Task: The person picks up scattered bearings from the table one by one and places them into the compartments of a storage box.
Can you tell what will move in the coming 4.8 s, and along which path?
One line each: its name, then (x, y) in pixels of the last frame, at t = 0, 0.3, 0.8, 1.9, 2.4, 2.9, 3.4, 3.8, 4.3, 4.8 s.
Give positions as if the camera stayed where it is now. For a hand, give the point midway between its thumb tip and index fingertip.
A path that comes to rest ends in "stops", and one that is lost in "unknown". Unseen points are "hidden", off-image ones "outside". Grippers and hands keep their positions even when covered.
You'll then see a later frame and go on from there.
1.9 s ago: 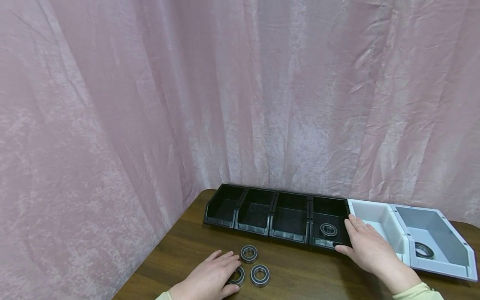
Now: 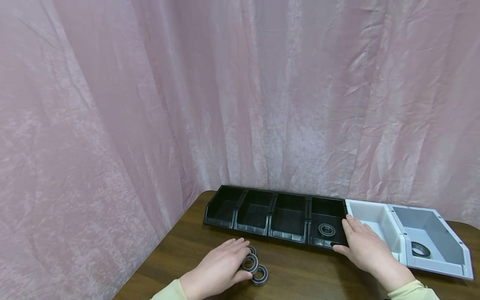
metal ball bearing: (249, 262) (255, 259) (263, 253) (277, 239) (282, 231) (286, 225) (289, 221) (291, 217) stops
left hand: (249, 264) (254, 260) (263, 253) (276, 238) (280, 231) (284, 225) (287, 220) (289, 216) stops

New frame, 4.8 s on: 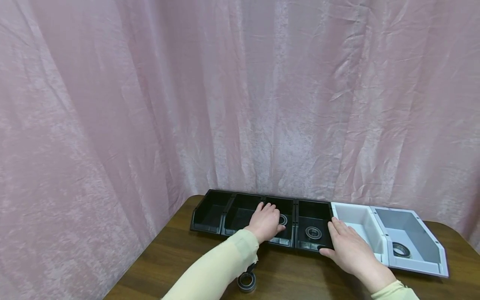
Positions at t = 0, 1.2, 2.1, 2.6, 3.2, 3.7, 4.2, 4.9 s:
left hand: (278, 219) (278, 228) (278, 232) (278, 232) (278, 221) (274, 216) (271, 222) (263, 246)

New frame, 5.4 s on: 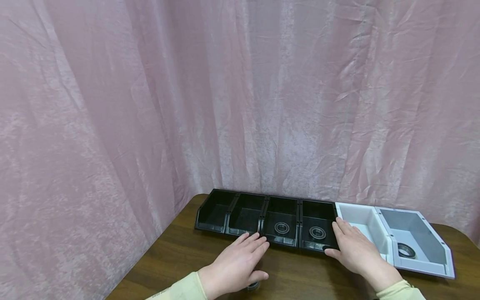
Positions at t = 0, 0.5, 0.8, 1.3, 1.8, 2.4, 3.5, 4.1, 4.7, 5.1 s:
metal ball bearing: (251, 282) (251, 282) (251, 282) (251, 282) (251, 282) (251, 282) (251, 279) (253, 273) (252, 260) (250, 248)
left hand: (266, 258) (265, 269) (264, 274) (260, 277) (256, 279) (252, 281) (251, 281) (252, 274) (252, 260) (249, 249)

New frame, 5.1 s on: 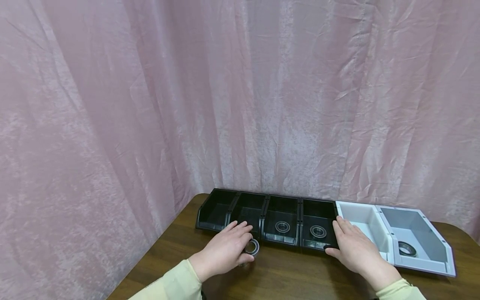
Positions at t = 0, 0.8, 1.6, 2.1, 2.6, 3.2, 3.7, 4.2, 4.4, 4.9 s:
metal ball bearing: (251, 247) (250, 231) (250, 220) (249, 216) (249, 212) (249, 211) (250, 212) (250, 214) stops
left hand: (250, 247) (248, 232) (249, 220) (248, 216) (247, 213) (247, 211) (248, 212) (248, 215) stops

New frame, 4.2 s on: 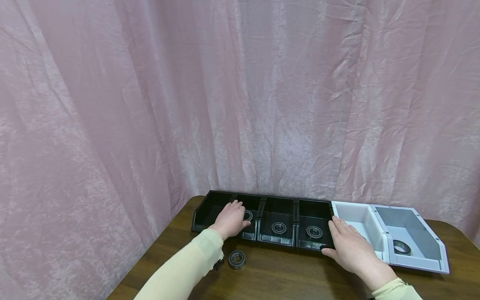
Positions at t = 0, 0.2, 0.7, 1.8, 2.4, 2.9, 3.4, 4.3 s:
left hand: (245, 216) (245, 217) (245, 218) (246, 222) (245, 227) (245, 230) (244, 231) (247, 218)

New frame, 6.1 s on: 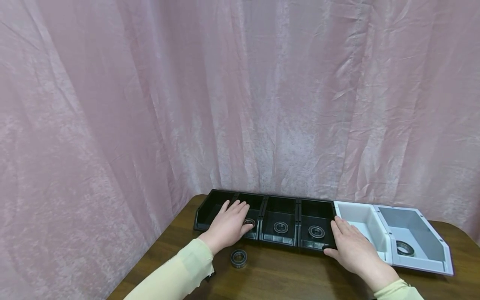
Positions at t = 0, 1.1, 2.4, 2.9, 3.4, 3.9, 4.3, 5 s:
left hand: (248, 215) (242, 232) (239, 255) stops

